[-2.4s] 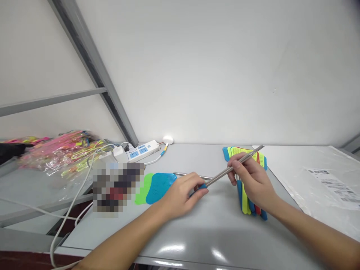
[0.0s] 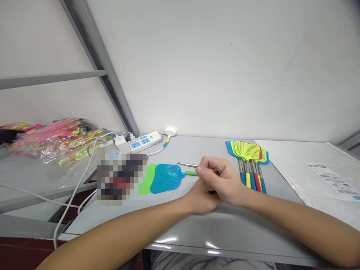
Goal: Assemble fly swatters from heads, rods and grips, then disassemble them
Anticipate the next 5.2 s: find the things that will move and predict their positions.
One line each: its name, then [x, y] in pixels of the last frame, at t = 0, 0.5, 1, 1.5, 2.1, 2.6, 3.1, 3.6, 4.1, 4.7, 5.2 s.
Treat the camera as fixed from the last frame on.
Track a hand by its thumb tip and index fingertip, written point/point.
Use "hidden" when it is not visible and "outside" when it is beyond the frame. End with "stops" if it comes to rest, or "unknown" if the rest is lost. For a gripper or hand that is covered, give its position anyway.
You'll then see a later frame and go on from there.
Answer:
blue swatter head: [166, 178] [166, 178] [162, 177] [186, 131] [250, 134] [255, 132] [256, 132] [256, 132] [256, 132] [246, 135] [249, 134]
telescopic metal rod: hidden [205, 166] [207, 175] [207, 174] [221, 167] stops
blue handle grip: hidden [205, 181] [203, 186] [204, 185] [212, 181] [212, 181] [212, 180] stops
left hand: [227, 194]/[234, 187] [223, 182]/[213, 186] [219, 182]/[215, 193] [217, 180]/[214, 191] [227, 180]/[223, 184] [227, 179]/[222, 186] [226, 177]/[221, 186] [225, 177]/[223, 187] [226, 177]/[223, 187] [224, 175]/[222, 187] [223, 175]/[222, 186]
right hand: [197, 169]/[202, 181] [207, 142]/[193, 158] [167, 190]/[165, 167] [189, 129]/[191, 135] [251, 137]/[254, 154] [255, 135]/[256, 155] [252, 137]/[254, 154] [253, 137]/[255, 152] [252, 137]/[255, 153] [245, 136]/[249, 151] [244, 139]/[243, 149]

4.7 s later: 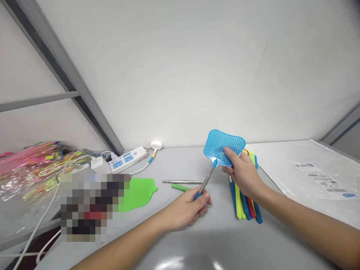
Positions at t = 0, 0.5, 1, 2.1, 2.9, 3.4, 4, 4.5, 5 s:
blue swatter head: [224, 147] [226, 147] [231, 147] [236, 151] [242, 156] [289, 113] [274, 142] [331, 166] [350, 169]
telescopic metal rod: [206, 180] [206, 183] [206, 185] [205, 193] [203, 192] [216, 170] [208, 166] [220, 180] [229, 178]
blue handle grip: [197, 197] [197, 197] [197, 198] [179, 228] [171, 230] [161, 218] [139, 189] [147, 188] [118, 187]
left hand: [209, 193]/[210, 205] [208, 192]/[209, 204] [212, 195]/[207, 205] [201, 189]/[198, 212] [204, 189]/[207, 208] [195, 184]/[187, 202] [185, 178]/[183, 179] [204, 189]/[192, 188] [172, 186]/[162, 188]
right hand: [226, 147]/[232, 162] [224, 150]/[226, 161] [223, 156]/[222, 161] [214, 175]/[214, 178] [205, 184]/[205, 191] [249, 128]/[245, 139] [206, 215]/[203, 225] [221, 183]/[228, 191] unknown

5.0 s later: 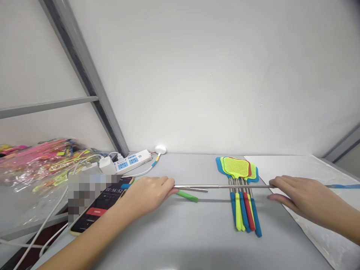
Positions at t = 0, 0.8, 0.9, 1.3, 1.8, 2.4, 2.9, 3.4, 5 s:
blue swatter head: [345, 187] [341, 189] [340, 189] [338, 191] outside outside hidden hidden hidden
telescopic metal rod: [231, 187] [239, 189] [241, 189] [226, 192] [210, 184] [229, 192] [233, 193] [230, 191] [231, 185]
blue handle grip: [126, 186] [136, 183] [136, 185] [115, 185] [107, 169] [120, 180] [138, 184] hidden hidden
left hand: [176, 189]/[165, 191] [181, 191]/[170, 190] [183, 191]/[172, 190] [186, 191]/[175, 191] [168, 179]/[158, 183] [185, 191]/[170, 190] [186, 190]/[177, 192] [184, 192]/[175, 191] [176, 186]/[170, 183]

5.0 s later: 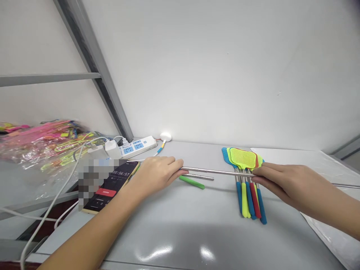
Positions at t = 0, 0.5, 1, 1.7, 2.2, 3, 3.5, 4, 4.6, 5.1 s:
blue swatter head: hidden hidden hidden [300, 179] [346, 176] [271, 176] [258, 158] [252, 172] [221, 134] [312, 137]
telescopic metal rod: [242, 174] [245, 176] [240, 178] [220, 172] [218, 168] [202, 175] [192, 160] [201, 176] [188, 162] [243, 162]
blue handle grip: hidden hidden hidden hidden hidden hidden [160, 151] hidden hidden [223, 194]
left hand: [185, 172]/[177, 170] [186, 174]/[177, 174] [193, 180]/[182, 179] [188, 174]/[178, 174] [181, 168]/[173, 171] [190, 178]/[181, 177] [176, 163]/[167, 165] [194, 180]/[183, 181] [189, 167]/[183, 178] [246, 164]/[234, 179]

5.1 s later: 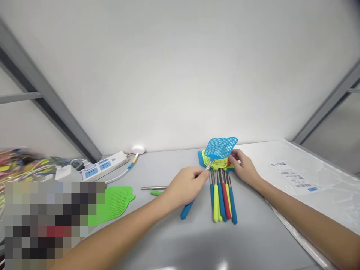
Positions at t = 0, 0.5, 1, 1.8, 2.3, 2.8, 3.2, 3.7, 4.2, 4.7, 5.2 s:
blue swatter head: [221, 148] [225, 150] [222, 156] [208, 164] stops
telescopic metal rod: [207, 168] [222, 166] [220, 171] hidden hidden hidden hidden hidden hidden hidden hidden
blue handle grip: [188, 207] [221, 201] [220, 202] hidden hidden hidden hidden hidden hidden hidden hidden
telescopic metal rod: [159, 187] [159, 187] [159, 187] [159, 187] [170, 177] [188, 159] [151, 158] [140, 177] [123, 198] [131, 203] [67, 221]
green handle grip: [158, 193] [158, 193] [158, 193] [158, 193] [158, 193] [159, 205] [145, 207] [147, 218] [151, 215] [151, 211] [100, 222]
left hand: [209, 170]/[200, 187] [225, 170]/[218, 183] [227, 172]/[218, 185] [154, 193]/[153, 192] [166, 210]/[163, 201] [150, 203]/[152, 202] [155, 199]/[153, 195] [162, 208]/[159, 206] [164, 206]/[160, 204] [170, 216]/[164, 216] [115, 176]/[136, 203]
right hand: [230, 156]/[229, 153] [231, 157]/[228, 155] [235, 155]/[232, 148] [214, 175]/[208, 172] [169, 189]/[170, 192] [190, 168]/[195, 162] [159, 169]/[159, 165] [150, 183]/[149, 182] [140, 184]/[142, 179] [141, 161]/[149, 180] [147, 134]/[129, 196]

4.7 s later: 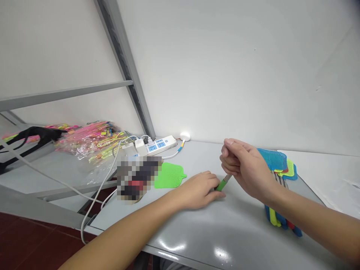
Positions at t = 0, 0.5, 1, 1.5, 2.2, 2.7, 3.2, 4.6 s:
telescopic metal rod: [230, 173] [246, 165] [204, 165] [203, 155] [233, 168] [233, 183] [241, 190] [229, 186]
green handle grip: [222, 186] [205, 180] [191, 175] [191, 176] hidden hidden hidden hidden
green swatter head: [169, 176] [169, 176] [169, 176] [169, 176] [169, 176] [169, 176] [169, 177] [192, 195]
left hand: [226, 197]/[218, 196] [191, 150]/[208, 176] [179, 144]/[195, 166] [186, 148]/[205, 160] [212, 166]/[207, 176] [225, 185]/[223, 188] [187, 170]/[189, 163] [214, 200]/[210, 183]
right hand: [225, 140]/[228, 158] [296, 108]/[273, 161] [216, 122]/[221, 160] [193, 134]/[198, 154] [238, 176]/[237, 187] [242, 188]/[243, 195] [258, 194]/[247, 192] [240, 186]/[240, 191]

